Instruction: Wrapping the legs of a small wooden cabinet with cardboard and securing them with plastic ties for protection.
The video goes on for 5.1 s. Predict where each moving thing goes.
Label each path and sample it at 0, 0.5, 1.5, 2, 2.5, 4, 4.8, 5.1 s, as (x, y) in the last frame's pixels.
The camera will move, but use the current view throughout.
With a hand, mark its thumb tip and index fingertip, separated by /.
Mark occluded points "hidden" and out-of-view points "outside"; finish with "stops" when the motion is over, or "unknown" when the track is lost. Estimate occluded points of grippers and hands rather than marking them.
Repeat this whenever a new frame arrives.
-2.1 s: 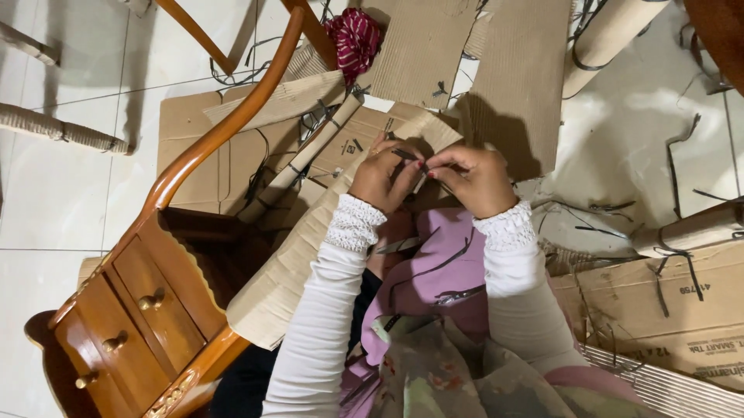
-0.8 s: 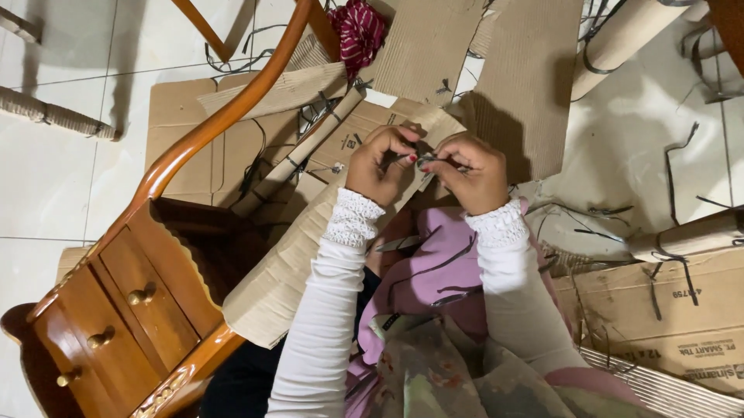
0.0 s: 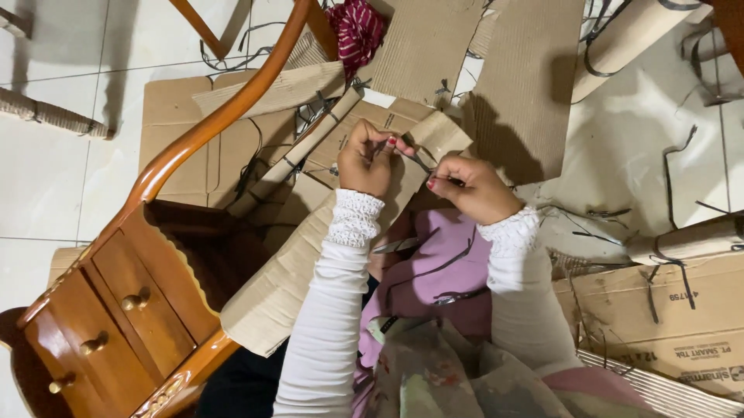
black plastic tie: (416, 158) (402, 148) (419, 162) (421, 157) (413, 136) (415, 148) (420, 157) (420, 157)
black plastic tie: (432, 269) (432, 269) (432, 269) (432, 269) (432, 269) (432, 269) (451, 266) (456, 271)
left hand: (394, 138)/(388, 139) (389, 132)/(381, 133) (434, 168)/(423, 159) (427, 168)/(426, 154) (421, 150)/(410, 132) (398, 151)/(388, 138) (435, 304)/(427, 277) (428, 282)/(429, 276)
right hand: (431, 183)/(440, 186) (408, 172)/(410, 173) (425, 169)/(433, 172) (424, 162)/(429, 142) (430, 151)/(427, 149) (429, 159)/(427, 154) (448, 244)/(443, 232) (446, 236)/(440, 232)

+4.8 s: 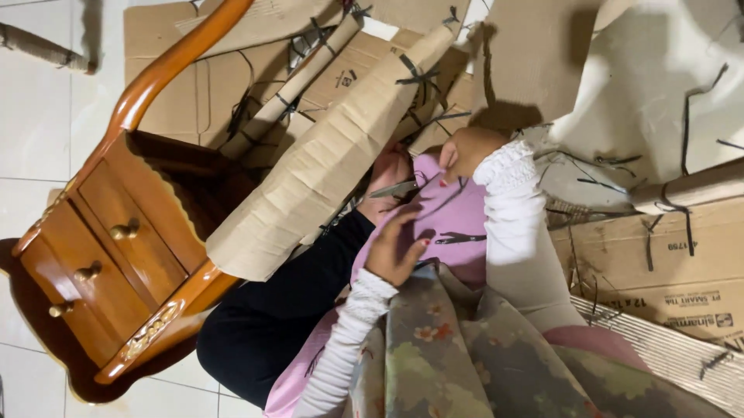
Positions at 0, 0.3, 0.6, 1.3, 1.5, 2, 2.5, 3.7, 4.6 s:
long corrugated cardboard wrap: (331, 157) (331, 157) (331, 157) (335, 156) (338, 158) (342, 145) (340, 141) (340, 137) (334, 133)
black plastic tie: (445, 200) (449, 202) (392, 190) (316, 169) (323, 181) (320, 167) (318, 165) (317, 178) (296, 166)
left hand: (427, 240)/(420, 212) (421, 220)/(423, 215) (398, 186)/(394, 191) (310, 140)/(255, 116) (315, 148)/(314, 143) (343, 177)/(313, 164) (334, 176)/(307, 180) (341, 168)/(343, 161) (331, 160)/(333, 160)
right hand: (445, 182)/(440, 171) (442, 172)/(437, 168) (399, 218)/(368, 176) (359, 200)/(365, 215) (358, 203)/(375, 218) (355, 182)/(355, 178) (355, 181)/(347, 168) (344, 169)/(342, 172) (331, 145)/(322, 138)

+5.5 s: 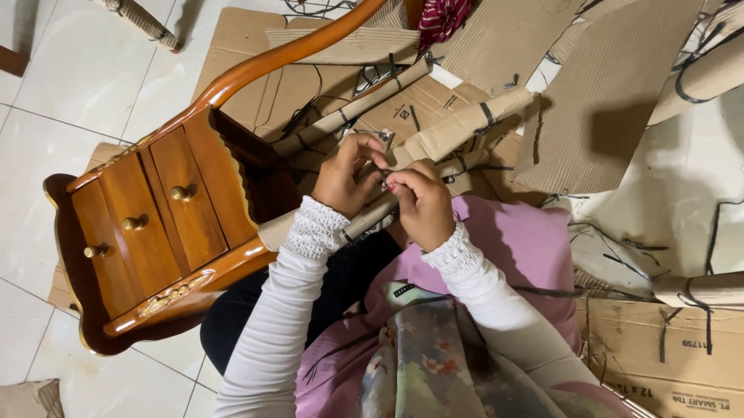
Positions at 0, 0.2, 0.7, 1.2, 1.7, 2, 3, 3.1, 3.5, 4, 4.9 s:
left hand: (382, 175)/(379, 146) (394, 181)/(388, 181) (397, 186)/(395, 182) (388, 169)/(373, 171) (385, 164)/(375, 168) (383, 165)/(375, 170) (390, 180)/(387, 177) (391, 184)/(383, 173) (397, 184)/(392, 182) (387, 180)/(388, 178) (383, 194)/(379, 153)
right hand: (392, 179)/(390, 181) (396, 179)/(394, 181) (402, 179)/(398, 177) (394, 181)/(395, 187) (392, 199)/(389, 203) (389, 203)/(390, 207) (393, 197)/(395, 203) (394, 193)/(398, 198) (388, 166)/(393, 174) (394, 177)/(394, 176) (397, 182)/(388, 177)

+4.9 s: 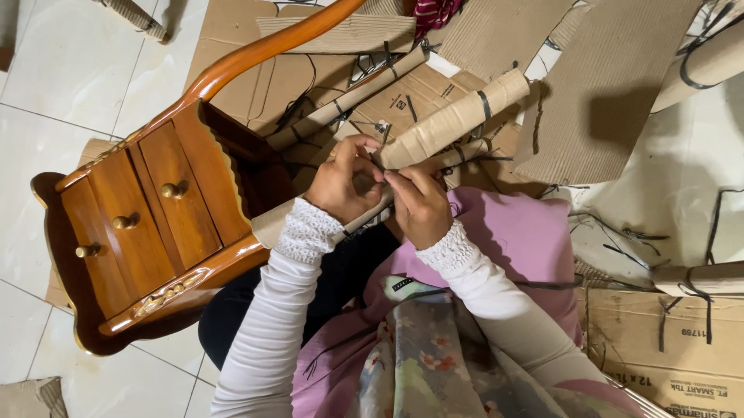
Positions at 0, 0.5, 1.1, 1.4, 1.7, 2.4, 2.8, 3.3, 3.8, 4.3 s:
black plastic tie: (535, 284) (535, 284) (535, 284) (535, 284) (535, 284) (535, 284) (535, 284) (477, 275) (367, 246) (293, 203)
left hand: (381, 190)/(376, 148) (380, 184)/(369, 143) (383, 185)/(380, 142) (386, 186)/(380, 162) (380, 181)/(372, 168) (409, 275)/(415, 260) (472, 289)/(462, 250) (482, 274)/(483, 266) (354, 245)/(355, 242) (255, 239)/(249, 236)
right hand: (395, 178)/(385, 173) (390, 177)/(384, 174) (392, 180)/(390, 176) (392, 181)/(389, 172) (394, 181)/(395, 176) (450, 207)/(445, 199) (446, 202)/(443, 195) (438, 197)/(439, 192) (382, 245)/(382, 263) (332, 234)/(323, 248)

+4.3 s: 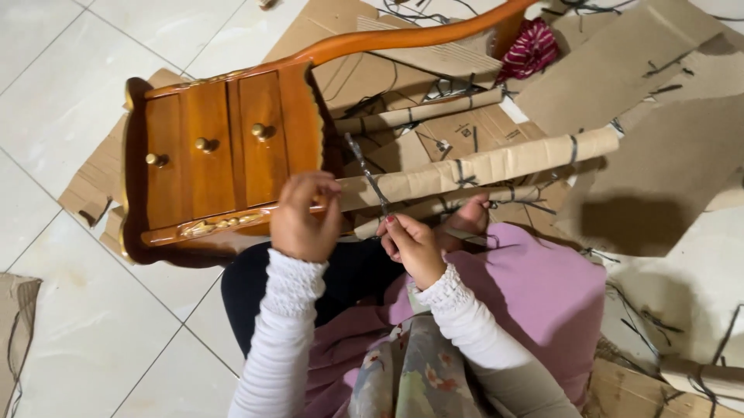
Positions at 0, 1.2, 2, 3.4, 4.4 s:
black plastic tie: (370, 178) (348, 206) (345, 220) (355, 214) (363, 172)
left hand: (335, 195)/(336, 190) (356, 173)/(345, 193) (360, 187)/(362, 178) (354, 204)/(355, 186) (342, 203)/(360, 188)
right hand: (391, 218)/(377, 230) (360, 225)/(357, 230) (350, 226)/(345, 233) (362, 242)/(351, 246) (376, 239)/(391, 210)

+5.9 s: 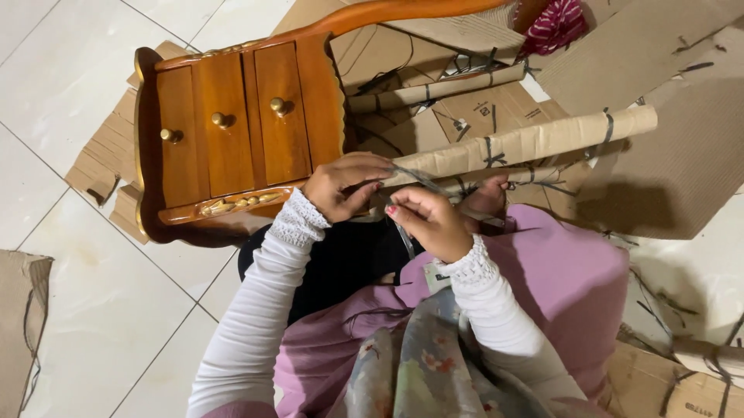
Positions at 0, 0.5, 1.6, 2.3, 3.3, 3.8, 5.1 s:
black plastic tie: (401, 186) (389, 165) (374, 175) (379, 174) (368, 179) (369, 177) (370, 186)
left hand: (381, 183)/(393, 174) (384, 186)/(385, 185) (372, 179)/(373, 137) (381, 186)/(373, 135) (359, 139)/(373, 156) (351, 127)/(363, 151) (379, 179)/(376, 177)
right hand: (390, 209)/(387, 203) (397, 187)/(392, 156) (386, 172)/(385, 168) (382, 187)/(381, 183) (379, 196)/(381, 204) (385, 207)/(384, 227) (389, 182)/(380, 197)

